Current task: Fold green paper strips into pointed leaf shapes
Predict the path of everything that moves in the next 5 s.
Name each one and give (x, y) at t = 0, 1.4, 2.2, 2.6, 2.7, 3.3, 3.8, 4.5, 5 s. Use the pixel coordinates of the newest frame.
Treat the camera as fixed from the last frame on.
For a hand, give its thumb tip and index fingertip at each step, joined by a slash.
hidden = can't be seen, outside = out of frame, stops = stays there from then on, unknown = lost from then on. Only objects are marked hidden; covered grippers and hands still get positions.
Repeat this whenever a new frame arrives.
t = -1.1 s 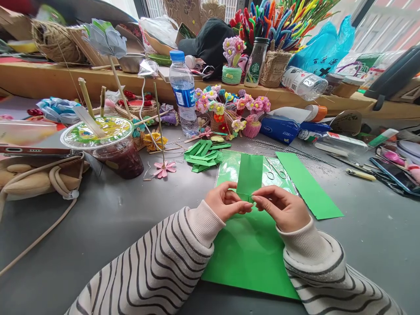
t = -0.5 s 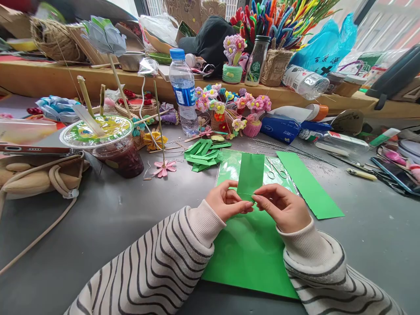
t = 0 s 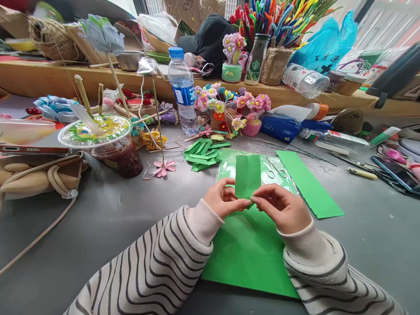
creased green paper strip: (247, 178) (237, 173) (233, 174) (232, 174) (230, 173) (233, 174) (243, 180) (251, 172) (251, 174)
left hand: (251, 204)/(238, 186) (248, 196)/(237, 184) (247, 194)/(237, 179) (245, 192)/(233, 177) (244, 191)/(233, 177) (246, 192)/(235, 177) (251, 202)/(236, 179) stops
right hand: (255, 201)/(256, 196) (249, 200)/(249, 207) (248, 200)/(247, 204) (247, 204)/(248, 204) (248, 203)/(247, 202) (244, 205)/(251, 208) (250, 205)/(254, 210) (251, 198)/(256, 203) (252, 200)/(259, 206)

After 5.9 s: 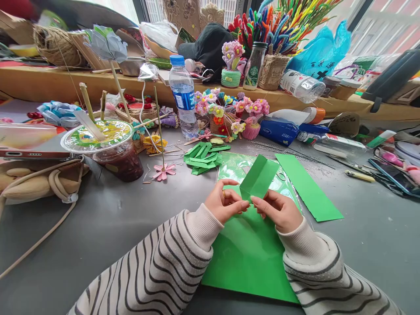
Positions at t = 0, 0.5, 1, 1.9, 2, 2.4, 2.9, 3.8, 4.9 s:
creased green paper strip: (258, 179) (268, 187) (271, 189) (273, 192) (273, 192) (272, 192) (265, 194) (253, 195) (257, 193)
left hand: (251, 204)/(238, 186) (255, 212)/(244, 189) (254, 211)/(242, 190) (255, 216)/(243, 192) (255, 216)/(243, 193) (255, 214)/(245, 187) (248, 200)/(239, 185) (239, 189)/(224, 177) (244, 192)/(236, 200)
right hand: (252, 200)/(259, 208) (250, 202)/(258, 213) (248, 204)/(263, 218) (247, 202)/(265, 224) (248, 201)/(266, 223) (254, 198)/(267, 209) (264, 192)/(268, 207) (257, 197)/(255, 199) (260, 195)/(258, 196)

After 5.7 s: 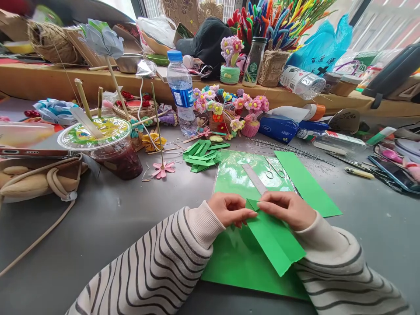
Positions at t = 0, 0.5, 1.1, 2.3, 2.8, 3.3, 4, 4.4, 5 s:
creased green paper strip: (273, 236) (265, 224) (265, 223) (265, 222) (265, 222) (264, 221) (262, 233) stops
left hand: (258, 214)/(248, 218) (251, 197)/(253, 204) (252, 200)/(251, 204) (252, 200)/(250, 204) (253, 201)/(248, 205) (251, 193)/(250, 202) (252, 199)/(252, 207) (253, 202)/(254, 206) (253, 204)/(253, 206)
right hand: (264, 201)/(263, 209) (259, 195)/(259, 203) (258, 196)/(259, 203) (257, 197)/(258, 204) (258, 196)/(258, 203) (258, 195)/(257, 201) (254, 198)/(256, 202) stops

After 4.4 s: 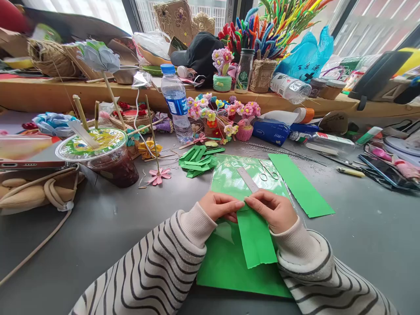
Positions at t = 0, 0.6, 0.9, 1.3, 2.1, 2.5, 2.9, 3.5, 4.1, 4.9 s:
creased green paper strip: (255, 234) (256, 235) (257, 235) (256, 234) (246, 233) (244, 236) (246, 232) (236, 187) (230, 197) (241, 220)
left hand: (245, 205)/(247, 208) (246, 206)/(246, 208) (246, 207)/(243, 210) (244, 207)/(241, 208) (242, 209)/(241, 210) (242, 210)/(241, 212) (241, 210)/(239, 212) (225, 180)/(227, 186) (226, 185)/(220, 185) (240, 199)/(241, 198)
right hand: (247, 200)/(248, 205) (247, 201)/(248, 205) (247, 201)/(248, 205) (249, 199)/(250, 203) (246, 204)/(246, 205) (247, 206)/(247, 208) (250, 203)/(252, 206) (258, 188)/(257, 191) (243, 206)/(251, 214) (250, 199)/(248, 196)

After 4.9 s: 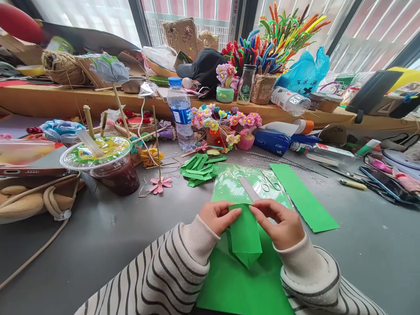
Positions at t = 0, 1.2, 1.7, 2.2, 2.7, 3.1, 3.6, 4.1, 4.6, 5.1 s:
creased green paper strip: (245, 234) (243, 234) (241, 234) (240, 234) (242, 238) (241, 240) (241, 235) (242, 240) (242, 239) (246, 249)
left hand: (244, 210)/(244, 209) (241, 208)/(240, 212) (240, 207)/(237, 214) (240, 207)/(235, 214) (243, 211)/(237, 217) (244, 214)/(241, 219) (249, 218)/(247, 220) (250, 222)/(249, 221) (249, 221)/(249, 221) (247, 215)/(239, 227)
right hand: (254, 211)/(252, 208) (254, 224)/(242, 214) (253, 226)/(242, 217) (252, 221)/(245, 213) (248, 215)/(250, 219) (249, 217)/(252, 221) (252, 216)/(255, 219) (251, 213)/(249, 215) (252, 210)/(250, 216) (250, 214)/(249, 220)

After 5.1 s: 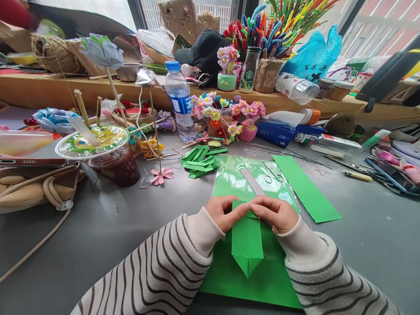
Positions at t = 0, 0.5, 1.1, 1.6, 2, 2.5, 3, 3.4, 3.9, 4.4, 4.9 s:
creased green paper strip: (247, 238) (242, 227) (242, 229) (242, 230) (244, 229) (243, 227) (241, 232) (241, 231) (246, 222) (243, 223) (242, 219)
left hand: (249, 206)/(240, 218) (245, 202)/(242, 204) (244, 202)/(240, 207) (242, 200)/(237, 206) (244, 202)/(238, 209) (242, 200)/(236, 209) (244, 201)/(241, 211) (244, 202)/(238, 208) (246, 203)/(241, 202) (240, 197)/(236, 193) (235, 183)/(241, 189)
right hand: (252, 205)/(251, 211) (250, 207)/(250, 210) (249, 208)/(248, 211) (250, 211)/(249, 213) (251, 211)/(250, 212) (254, 209)/(252, 210) (247, 208)/(251, 212) (247, 207)/(249, 212) (249, 200)/(251, 204) stops

